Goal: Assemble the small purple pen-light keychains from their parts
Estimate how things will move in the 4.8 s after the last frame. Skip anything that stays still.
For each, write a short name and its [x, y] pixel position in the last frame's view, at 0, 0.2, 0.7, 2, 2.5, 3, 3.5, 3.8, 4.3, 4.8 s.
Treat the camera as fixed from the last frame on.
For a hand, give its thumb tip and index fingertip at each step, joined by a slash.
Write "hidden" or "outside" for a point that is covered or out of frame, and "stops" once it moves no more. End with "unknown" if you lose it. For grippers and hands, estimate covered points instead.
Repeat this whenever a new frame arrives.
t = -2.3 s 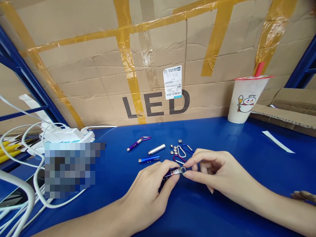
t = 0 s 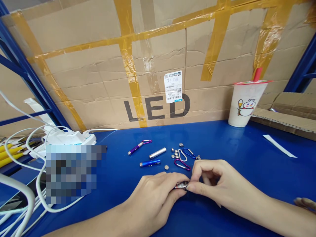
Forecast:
purple pen-light body: [180, 186] [180, 186] [176, 179] [180, 184] [178, 182] [177, 185] [177, 182] [177, 181] [170, 177] [158, 165]
small pen-light end cap with metal ring: [187, 186] [187, 186] [185, 179] [187, 184] [186, 179] [185, 182] [184, 180] [184, 179] [188, 179] hidden
left hand: [181, 190]/[188, 187] [182, 189]/[187, 186] [179, 182]/[184, 183] [183, 189]/[184, 195] [181, 185]/[184, 188] [183, 188]/[184, 188] [182, 186]/[182, 185] [183, 187]/[180, 182] [177, 178]/[176, 175] [164, 168]/[163, 164]
right hand: [181, 184]/[196, 188] [180, 185]/[196, 188] [186, 179]/[183, 178] [183, 182]/[187, 182] [182, 179]/[183, 177] [182, 180]/[189, 181] [180, 180]/[187, 181] [180, 178]/[187, 181] [178, 163]/[184, 169] [181, 185]/[184, 174]

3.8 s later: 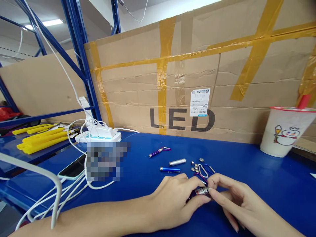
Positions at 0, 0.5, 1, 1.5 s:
purple pen-light body: [199, 192] [192, 186] [181, 172] hidden
left hand: [206, 198]/[202, 194] [200, 188]/[197, 186] [187, 175]/[185, 172] [203, 172]/[195, 172]
right hand: [204, 188]/[208, 195] [203, 174]/[205, 183] [204, 195]/[206, 188] [209, 207]/[201, 181]

